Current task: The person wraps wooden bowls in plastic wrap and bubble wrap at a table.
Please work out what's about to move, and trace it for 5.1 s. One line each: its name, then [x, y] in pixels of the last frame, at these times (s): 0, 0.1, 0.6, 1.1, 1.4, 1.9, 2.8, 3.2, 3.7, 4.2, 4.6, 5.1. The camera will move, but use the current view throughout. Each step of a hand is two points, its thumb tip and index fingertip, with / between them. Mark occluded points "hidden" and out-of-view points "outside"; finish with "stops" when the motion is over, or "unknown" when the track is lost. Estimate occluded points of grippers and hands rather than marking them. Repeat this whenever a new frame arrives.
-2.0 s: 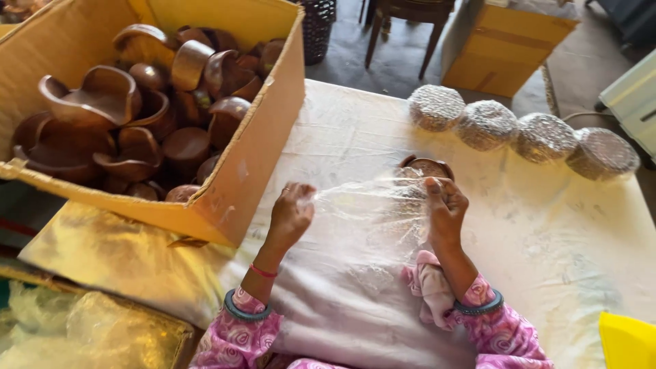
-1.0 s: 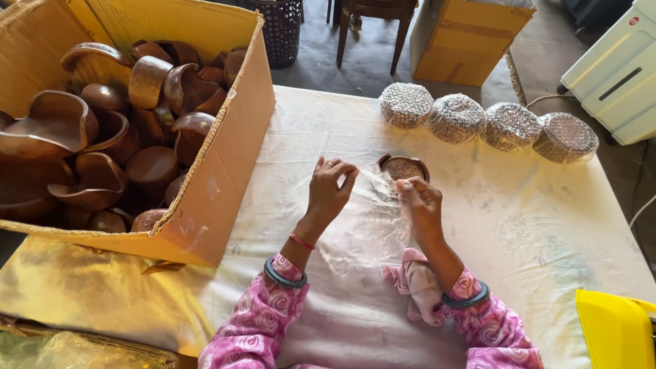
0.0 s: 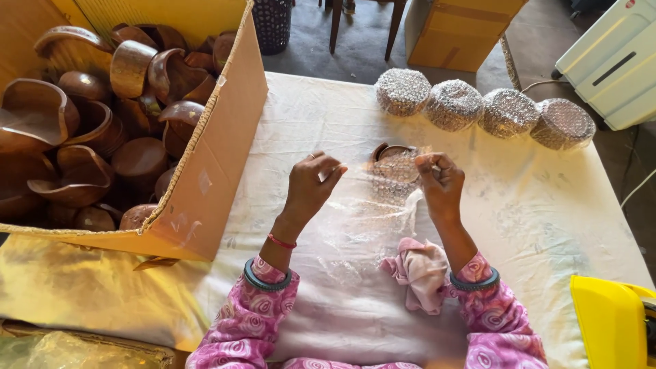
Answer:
clear bubble wrap sheet: [374, 210] [377, 206] [359, 171] [340, 179] [293, 178] [323, 180] [428, 120] [424, 125] [404, 154] [402, 172] stops
left hand: [345, 168]/[338, 170] [338, 150]/[329, 147] [328, 161]/[374, 170] [329, 164]/[361, 166] [303, 161]/[316, 156] [319, 162]/[332, 155] [374, 145]/[354, 133] [423, 204]/[423, 147] [381, 203]/[383, 201] [398, 185]/[389, 174] [425, 193]/[413, 144] [418, 193]/[410, 151]
right hand: [420, 159]/[419, 164] [426, 157]/[425, 162] [359, 250]/[358, 246] [334, 261]/[326, 249] [388, 205]/[384, 193] [373, 193]/[371, 190] [471, 164]/[469, 166] [475, 183]/[470, 173] [459, 190]/[456, 180] [457, 199]/[453, 181] [452, 200]/[453, 181] [415, 172]/[415, 152]

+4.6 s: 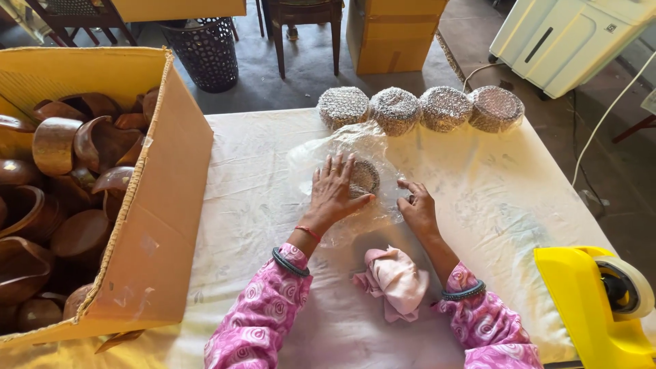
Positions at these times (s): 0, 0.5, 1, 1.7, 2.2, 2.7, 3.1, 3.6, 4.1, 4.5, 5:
clear bubble wrap sheet: [348, 179] [341, 183] [346, 185] [351, 185] [348, 180] [344, 201] [351, 205] [360, 196] [363, 195] [361, 191] [352, 201]
round wooden bowl: [356, 180] [356, 180] [356, 180] [355, 187] [348, 181] [342, 204] [349, 203] stops
pink cloth: [393, 282] [393, 282] [393, 282] [393, 282] [393, 282] [393, 282] [393, 282] [508, 225] [517, 235] stops
left hand: [373, 200]/[350, 154] [367, 201]/[350, 161] [365, 203]/[342, 151] [347, 219]/[330, 163] [329, 168]/[331, 172] [325, 189]/[320, 209] [328, 195]/[315, 194] [327, 194]/[312, 186] [355, 197]/[337, 167] [350, 202]/[351, 194] [346, 207]/[344, 195]
right hand: [402, 200]/[399, 181] [353, 184]/[349, 164] [363, 165]/[361, 150] [368, 220]/[371, 158] [375, 171]/[374, 190] [362, 188]/[363, 212] [390, 227]/[399, 205] [496, 238]/[508, 211] [386, 173]/[409, 152] [387, 164]/[387, 159] [369, 196]/[358, 193]

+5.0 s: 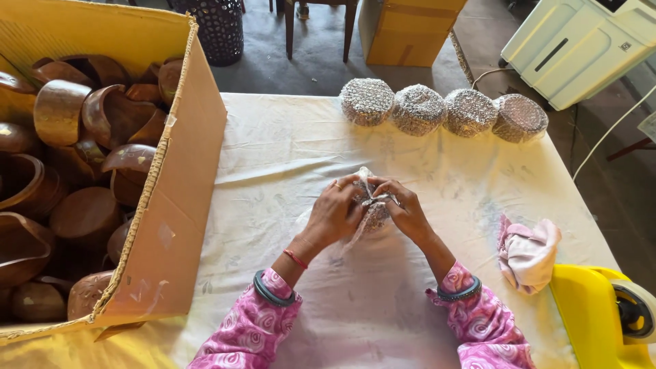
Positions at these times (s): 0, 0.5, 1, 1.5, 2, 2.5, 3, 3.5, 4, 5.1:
left hand: [361, 209]/[359, 196] [368, 209]/[365, 187] [359, 217]/[368, 180] [361, 213]/[373, 198] [359, 213]/[370, 200] [358, 213]/[371, 197] [358, 213]/[371, 196] [358, 212]/[370, 196] [363, 210]/[370, 197] [364, 204]/[363, 187]
right hand: [386, 199]/[375, 196] [387, 200]/[381, 201] [368, 211]/[366, 197] [407, 225]/[407, 198] [408, 215]/[417, 197] [395, 222]/[399, 201] [401, 218]/[397, 207] [402, 223]/[399, 223] [389, 212]/[387, 205] [365, 206]/[366, 172]

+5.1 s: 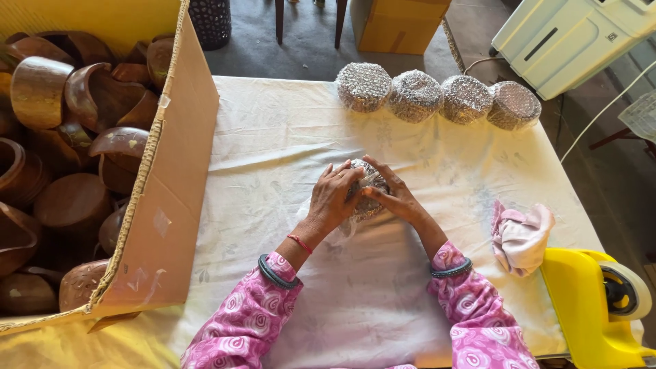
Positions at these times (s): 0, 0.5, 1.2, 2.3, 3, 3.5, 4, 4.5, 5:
clear bubble wrap sheet: [363, 192] [348, 197] [352, 193] [348, 193] [351, 190] stops
left hand: [363, 190]/[362, 172] [317, 173]/[316, 153] [329, 179]/[327, 179] [345, 258]/[333, 206] [347, 198]/[341, 200] [369, 228]/[354, 206] [352, 200]/[345, 200] [334, 198]/[325, 186] [344, 185]/[340, 185]
right hand: [364, 191]/[365, 158] [362, 188]/[346, 181] [367, 191]/[347, 181] [365, 190]/[341, 180] [361, 188]/[343, 179] [361, 189]/[345, 179] [362, 190]/[344, 178] [350, 196]/[344, 183] [351, 195]/[348, 164]

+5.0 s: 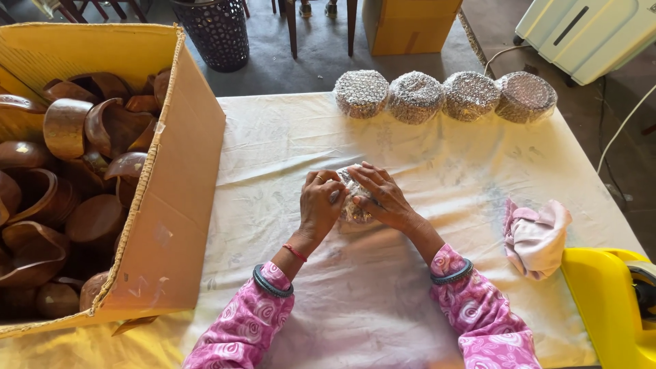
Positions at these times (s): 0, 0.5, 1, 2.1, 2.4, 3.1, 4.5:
left hand: [347, 190]/[343, 190] [354, 203]/[339, 172] [361, 195]/[358, 170] [362, 196]/[359, 174] [365, 195]/[362, 165] [364, 196]/[368, 177] [358, 197]/[359, 184]
right hand: [354, 199]/[350, 169] [356, 196]/[346, 179] [380, 176]/[373, 152] [372, 194]/[359, 178] [372, 194]/[362, 178] [393, 196]/[386, 173] outside

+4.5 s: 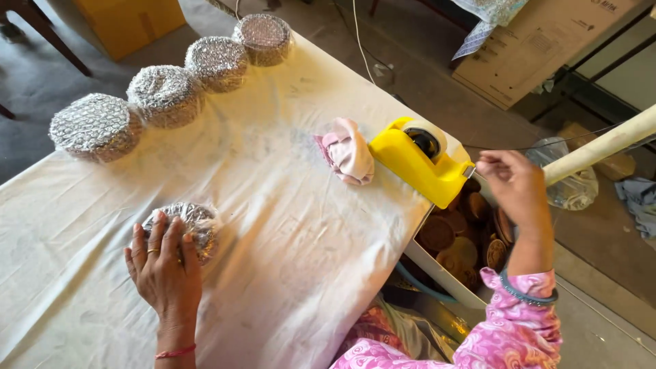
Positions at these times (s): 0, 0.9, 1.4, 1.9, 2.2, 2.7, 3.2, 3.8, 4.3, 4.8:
clear bubble wrap sheet: [184, 232] [185, 233] [189, 231] [184, 225] [193, 225] [180, 232] [178, 234] [191, 220] [182, 225] [186, 223]
strip of clear tape: hidden hidden [483, 174] [377, 183] [308, 189] [186, 199] [188, 199] [198, 200] [187, 203] [181, 205]
left hand: [186, 235]/[179, 220] [186, 234]/[178, 219] [186, 233]/[180, 219] [189, 227]/[179, 213] [196, 229]/[183, 213] [195, 228]/[143, 210] [195, 228]/[143, 208] [194, 227]/[164, 209] stops
right hand: [478, 166]/[481, 155] [465, 163]/[460, 162] [489, 171]/[487, 172] [506, 184]/[500, 179] [449, 178]/[446, 178] [184, 193]/[196, 196] [186, 198]/[200, 198] [197, 195]/[202, 194] [187, 198]/[173, 190] [177, 208]/[177, 198]

